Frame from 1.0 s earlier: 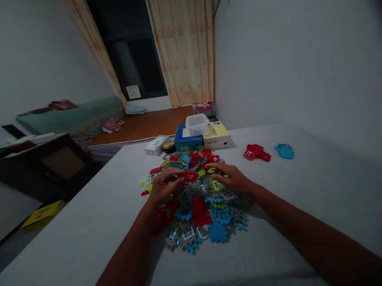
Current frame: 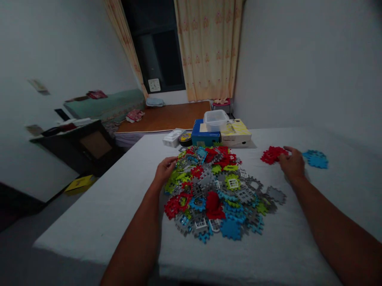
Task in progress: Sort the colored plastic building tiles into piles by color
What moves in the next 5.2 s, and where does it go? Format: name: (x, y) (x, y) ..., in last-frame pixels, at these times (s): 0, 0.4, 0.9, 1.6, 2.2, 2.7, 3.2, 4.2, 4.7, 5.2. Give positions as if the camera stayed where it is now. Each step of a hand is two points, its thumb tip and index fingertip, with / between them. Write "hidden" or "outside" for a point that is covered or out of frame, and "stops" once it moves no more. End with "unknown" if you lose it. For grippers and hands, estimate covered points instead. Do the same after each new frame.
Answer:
red gear tile: (197, 172) (197, 172) (195, 170) (193, 159) (215, 179) (279, 151) (276, 152) hidden hidden hidden
red square tile: hidden hidden hidden (193, 171) (193, 171) (193, 171) (193, 171) (215, 182) (275, 154) (274, 152)
left hand: (176, 163)/(178, 159) (179, 165)/(180, 157) (193, 171)/(194, 164) (189, 164)/(189, 161) (208, 181)/(211, 178) (188, 163)/(190, 159) (188, 165)/(190, 161) (213, 185)/(217, 180) (192, 167)/(195, 165) (204, 190)/(208, 182)

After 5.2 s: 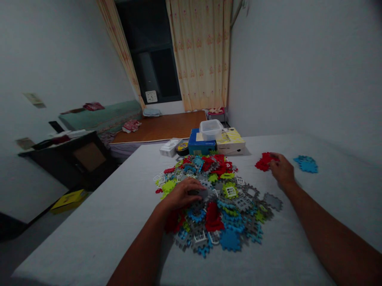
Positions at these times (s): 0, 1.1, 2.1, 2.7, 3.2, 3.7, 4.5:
small gray tile: (204, 188) (210, 181) (200, 179) stops
blue gear tile: hidden hidden (226, 200) (225, 192) (279, 149) (312, 165) (321, 168)
left hand: (203, 200)/(206, 191) (202, 185)/(206, 182) (191, 180)/(196, 179) (189, 180)/(195, 179) stops
right hand: (272, 161)/(270, 154) (228, 179)/(224, 177) (230, 209)/(223, 200) (229, 196)/(222, 188) (284, 154)/(286, 153) (316, 162)/(321, 157) (231, 190)/(227, 179)

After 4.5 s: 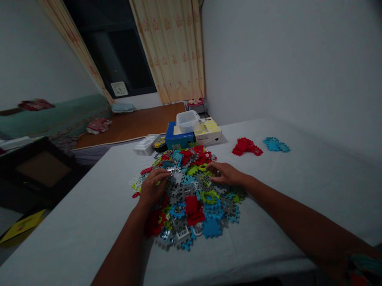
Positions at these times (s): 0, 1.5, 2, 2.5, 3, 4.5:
gray square frame tile: (229, 177) (229, 177) (229, 177) (229, 177) (229, 177) (254, 174)
left hand: (165, 178)/(171, 177) (163, 178)/(169, 176) (165, 177)/(171, 176) (163, 176)/(168, 174) stops
right hand: (210, 180)/(206, 170) (228, 145)/(236, 133) (249, 190)/(238, 177) (264, 157)/(265, 152) (259, 139)/(266, 135) (254, 172)/(252, 170)

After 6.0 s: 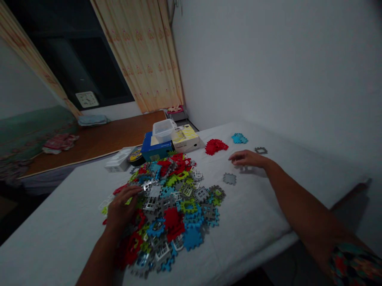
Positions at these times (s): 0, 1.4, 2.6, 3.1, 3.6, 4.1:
solid gray square tile: (229, 179) (229, 179) (229, 179) (229, 179) (245, 164) (259, 152)
gray square frame tile: (202, 194) (202, 194) (198, 174) (216, 160) (233, 167) (233, 167)
right hand: (235, 164)/(231, 161) (220, 165)/(219, 165) (197, 168)/(200, 170) (215, 156)/(215, 157) (249, 148)/(248, 148) (254, 153)/(257, 148)

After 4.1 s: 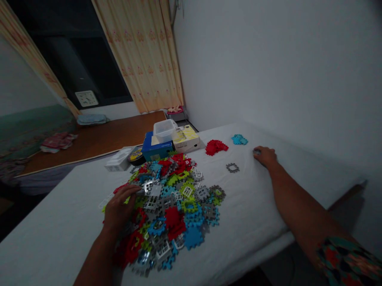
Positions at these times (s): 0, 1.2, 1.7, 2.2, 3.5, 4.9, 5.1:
solid gray square tile: (258, 153) (230, 169) (230, 169) (230, 169) (230, 169) hidden hidden
white window tile: (198, 175) (198, 172) (228, 164) (261, 156) stops
right hand: (254, 153)/(256, 149) (201, 178)/(199, 173) unknown

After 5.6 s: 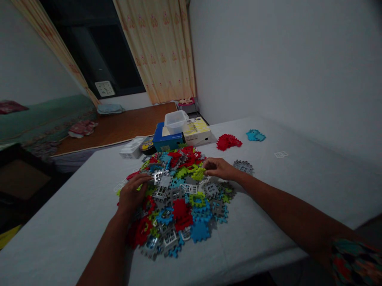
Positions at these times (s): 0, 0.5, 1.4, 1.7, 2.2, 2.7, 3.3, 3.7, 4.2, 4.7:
white window tile: (279, 155) (279, 155) (279, 155) (279, 155) (279, 155) (279, 155) (279, 155) (279, 155) (282, 153) (292, 153)
gray lattice tile: (243, 167) (243, 167) (243, 167) (243, 167) (243, 167) (243, 167) (243, 167) (233, 162) stops
lime green window tile: (201, 171) (205, 164) (212, 160) (226, 145) (241, 143) (277, 174) (270, 176) stops
right hand: (204, 174)/(205, 170) (210, 162)/(208, 160) (215, 157)/(216, 156) (230, 144)/(231, 143) (244, 140)/(246, 140) (278, 167)/(276, 168) (245, 169)/(244, 154) (232, 171)/(232, 154) (271, 152)/(270, 148) (269, 167)/(265, 160)

